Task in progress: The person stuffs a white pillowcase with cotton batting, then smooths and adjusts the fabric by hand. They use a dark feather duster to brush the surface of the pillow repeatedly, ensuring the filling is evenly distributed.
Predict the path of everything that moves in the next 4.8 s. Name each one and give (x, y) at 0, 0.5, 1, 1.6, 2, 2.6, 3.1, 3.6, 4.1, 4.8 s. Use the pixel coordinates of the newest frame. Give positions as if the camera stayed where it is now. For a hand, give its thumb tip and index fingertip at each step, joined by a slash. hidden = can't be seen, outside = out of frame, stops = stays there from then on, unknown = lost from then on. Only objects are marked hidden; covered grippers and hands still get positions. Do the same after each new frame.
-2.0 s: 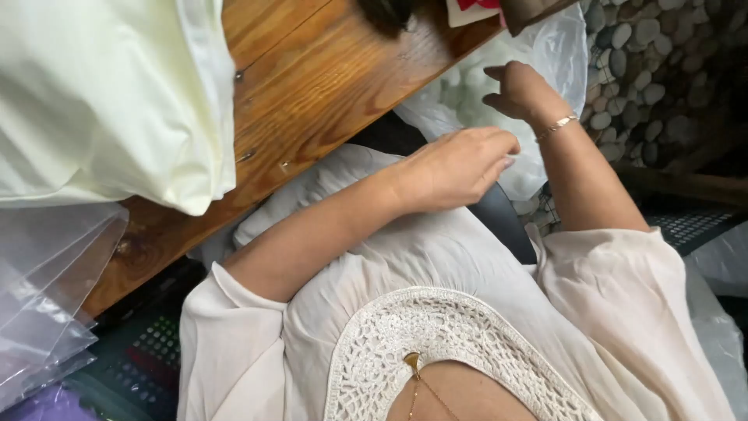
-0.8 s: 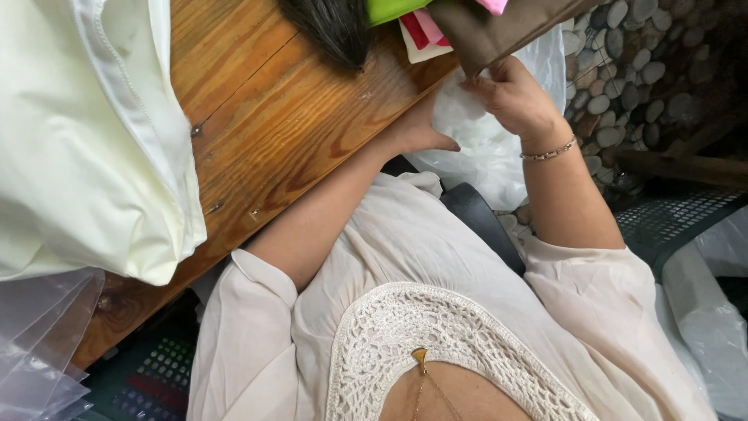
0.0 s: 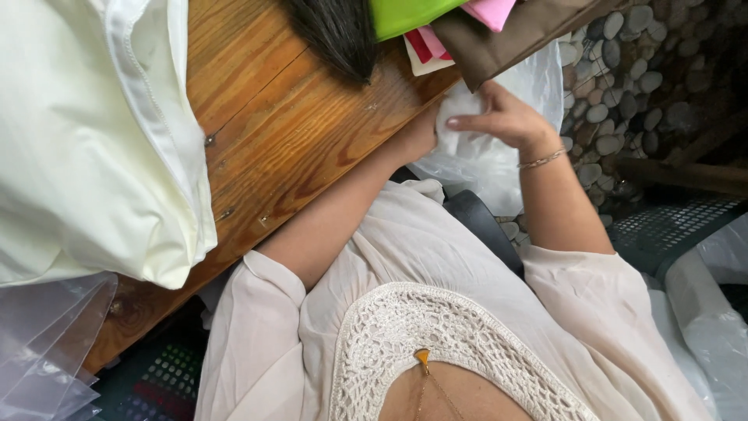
clump of white cotton batting: (465, 119) (539, 98) (493, 119) (511, 146) (484, 103) (505, 104) (538, 99) (534, 100) (503, 148) (390, 167)
left hand: (446, 118)/(447, 93) (412, 132)/(433, 119) (489, 136)/(495, 92) (483, 125)/(498, 72) (481, 101)/(468, 86) (488, 65)/(496, 65) (521, 152)/(516, 135) (489, 82)/(482, 96) (491, 135)/(482, 126) (357, 177)/(325, 144)
right hand: (451, 121)/(454, 85) (532, 88)/(537, 83) (507, 108)/(507, 105) (528, 138)/(506, 121) (495, 86)/(480, 75) (499, 123)/(508, 83) (533, 111)/(547, 62) (529, 121)/(535, 78) (497, 156)/(490, 119) (381, 198)/(365, 144)

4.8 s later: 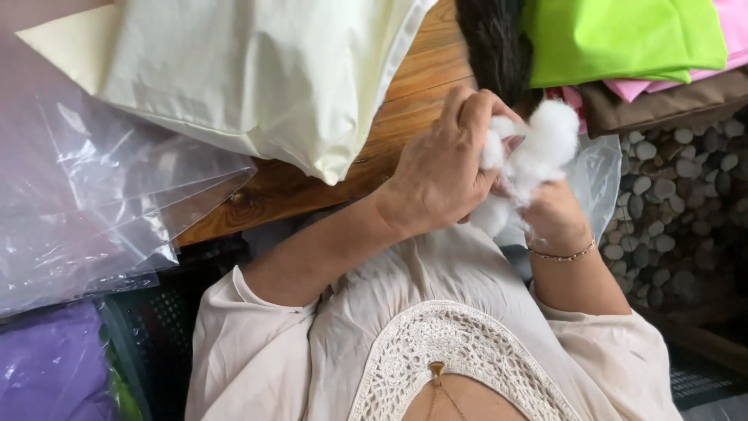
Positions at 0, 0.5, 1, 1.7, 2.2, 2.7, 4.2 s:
cream-white pillowcase: (257, 49) (258, 48) (236, 31) (269, 21) (287, 24) (259, 23) (246, 33)
clump of white cotton batting: (526, 161) (463, 87) (407, 45) hidden hidden hidden hidden
left hand: (509, 155)/(504, 122) (377, 83)/outside outside outside (377, 66)/outside (348, 80)/(330, 21) outside
right hand: (499, 189)/(496, 150) (459, 97)/(452, 76) (397, 71)/(388, 37) (376, 11)/outside (444, 63)/(437, 49) outside outside

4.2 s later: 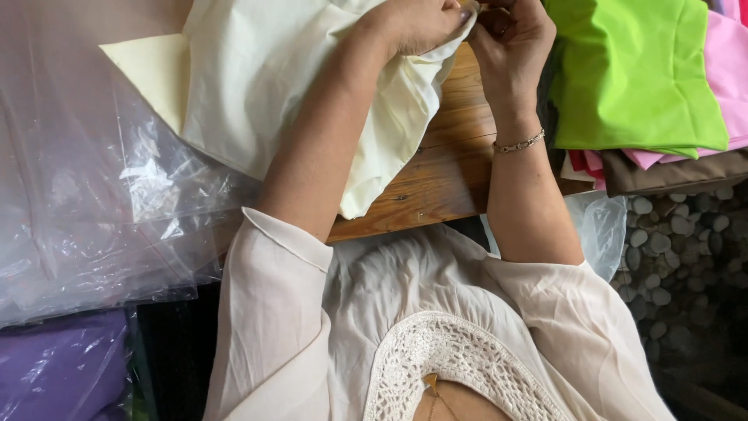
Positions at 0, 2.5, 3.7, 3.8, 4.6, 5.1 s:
cream-white pillowcase: (310, 70) (322, 77) (324, 90) stops
left hand: (470, 9)/(449, 30) (487, 73)/(474, 44) unknown
right hand: (463, 16)/(477, 3) (494, 67)/(485, 65) (487, 50)/(478, 53) (486, 48)/(479, 51) (407, 233)/(414, 236) (457, 117)/(458, 117)

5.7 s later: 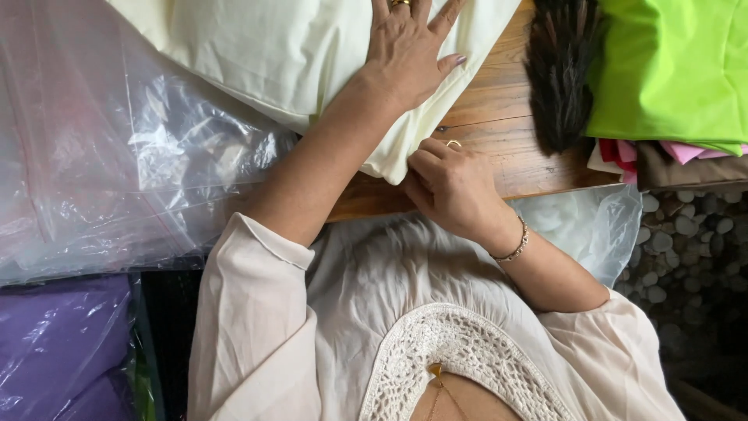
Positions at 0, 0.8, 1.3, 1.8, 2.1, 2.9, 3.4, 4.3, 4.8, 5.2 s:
cream-white pillowcase: (335, 43) (396, 67) (403, 57) (392, 65) (401, 77) (397, 60) (387, 66) (392, 57) (394, 56) (406, 62)
left hand: (468, 54)/outside (460, 115)/(467, 99) (392, 87)/(386, 5) (367, 75)/(388, 55) (400, 133)/(393, 53) (415, 80)/(375, 7) (413, 83)/outside (405, 50)/outside (411, 51)/outside (422, 46)/outside

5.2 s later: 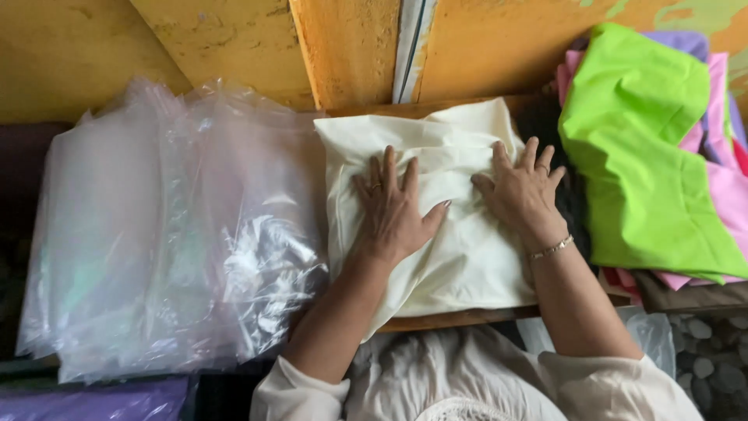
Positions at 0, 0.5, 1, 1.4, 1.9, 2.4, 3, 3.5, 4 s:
cream-white pillowcase: (430, 210) (434, 210) (435, 199) (436, 195) (441, 199) (439, 191) (450, 190) (457, 194) (459, 210)
left hand: (442, 203)/(410, 159) (437, 248)/(419, 186) (422, 224)/(396, 199) (412, 222)/(408, 220) (419, 222)/(416, 198) (435, 230)/(411, 183) (431, 227)/(408, 186) (432, 244)/(432, 207) (446, 245)/(424, 231)
right hand: (472, 179)/(490, 145) (448, 225)/(478, 178) (478, 218)/(495, 180) (473, 215)/(476, 190) (460, 254)/(463, 254) (515, 211)/(519, 202) (476, 238)/(493, 206) (474, 223)/(489, 188) (490, 219)/(514, 235)

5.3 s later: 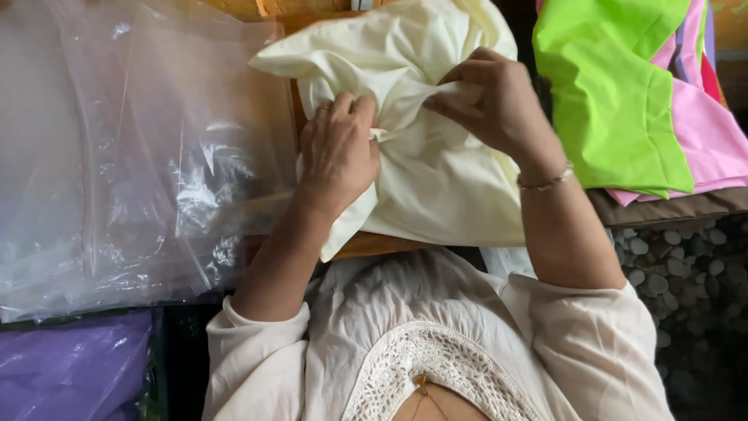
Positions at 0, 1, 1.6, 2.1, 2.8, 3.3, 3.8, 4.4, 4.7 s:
cream-white pillowcase: (409, 126) (402, 132) (404, 127) (407, 124) (430, 115) (418, 176) (429, 154) (408, 131) (407, 131)
left hand: (357, 137)/(364, 126) (397, 126)/(383, 81) (391, 130)/(388, 128) (399, 91)/(398, 86) (373, 86)/(369, 73) (386, 152)/(363, 147) (366, 103)/(357, 90) (425, 134)/(405, 89) (400, 128)/(387, 111)
right hand: (434, 100)/(448, 87) (481, 95)/(486, 79) (495, 111)/(511, 99) (458, 95)/(451, 97) (455, 142)/(454, 139) (493, 176)/(494, 129) (540, 99)/(548, 89) (426, 173)/(437, 138) (444, 183)/(472, 151)

